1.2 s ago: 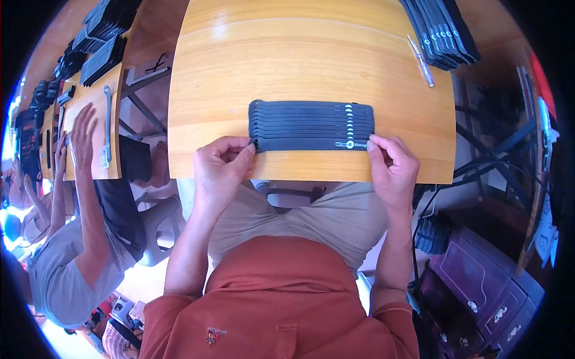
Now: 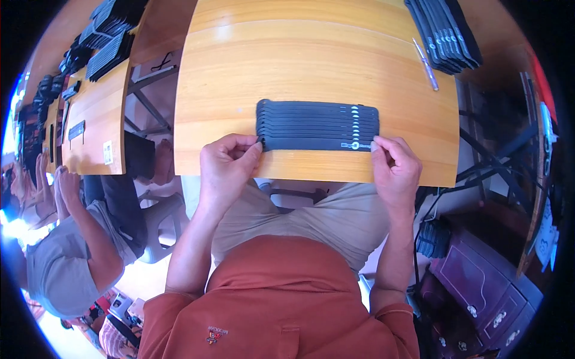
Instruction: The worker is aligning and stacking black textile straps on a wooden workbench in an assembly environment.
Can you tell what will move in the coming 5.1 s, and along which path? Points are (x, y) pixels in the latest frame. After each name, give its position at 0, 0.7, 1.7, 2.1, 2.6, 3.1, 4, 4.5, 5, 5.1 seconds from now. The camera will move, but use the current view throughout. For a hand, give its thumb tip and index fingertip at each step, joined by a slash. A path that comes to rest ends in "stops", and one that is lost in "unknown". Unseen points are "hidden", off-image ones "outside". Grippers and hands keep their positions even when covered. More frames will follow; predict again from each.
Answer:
left hand: (258, 144)/(259, 144) (260, 145)/(259, 145) (258, 143)/(256, 143) (258, 143)/(256, 143) (257, 144)/(256, 143) (258, 145)/(257, 144) (260, 145)/(258, 145) (258, 145)/(253, 137) (293, 165)/(290, 144) (312, 175)/(308, 148)
right hand: (376, 146)/(377, 141) (376, 146)/(378, 140) (379, 148)/(379, 138) (384, 153)/(385, 143) (384, 152)/(384, 143) (380, 149)/(381, 142) (359, 157)/(363, 145) (345, 161)/(353, 144) stops

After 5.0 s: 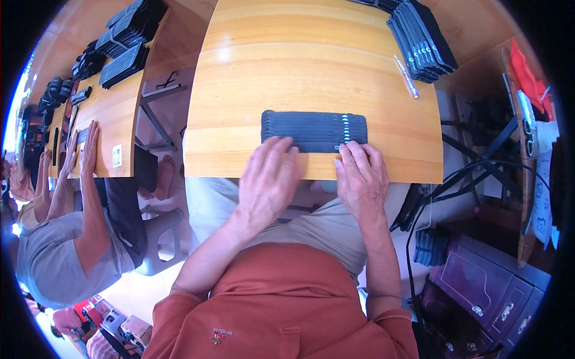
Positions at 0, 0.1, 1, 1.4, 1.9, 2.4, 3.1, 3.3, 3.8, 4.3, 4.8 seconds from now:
bundle of overlapping black straps: (314, 132) (313, 132) (314, 131) (315, 129) (314, 130) (314, 130) (315, 130) (314, 131) (317, 131) (435, 102) (300, 146)
left hand: (292, 168)/(289, 148) (310, 178)/(306, 152) (303, 188)/(306, 150) (295, 187)/(296, 149) (270, 186)/(267, 151) (270, 175)/(260, 145) (271, 138)/(274, 140) (270, 131)/(273, 132) (253, 116)/(253, 115) (272, 144)/(271, 143) (278, 171)/(301, 139)
right hand: (339, 163)/(344, 147) (340, 163)/(344, 147) (340, 162)/(344, 147) (314, 181)/(324, 149) (334, 175)/(355, 145) (333, 168)/(349, 145) (293, 157)/(298, 133) (287, 149)/(291, 126) (298, 124)/(305, 126) (463, 88)/(445, 110) (300, 184)/(309, 149)

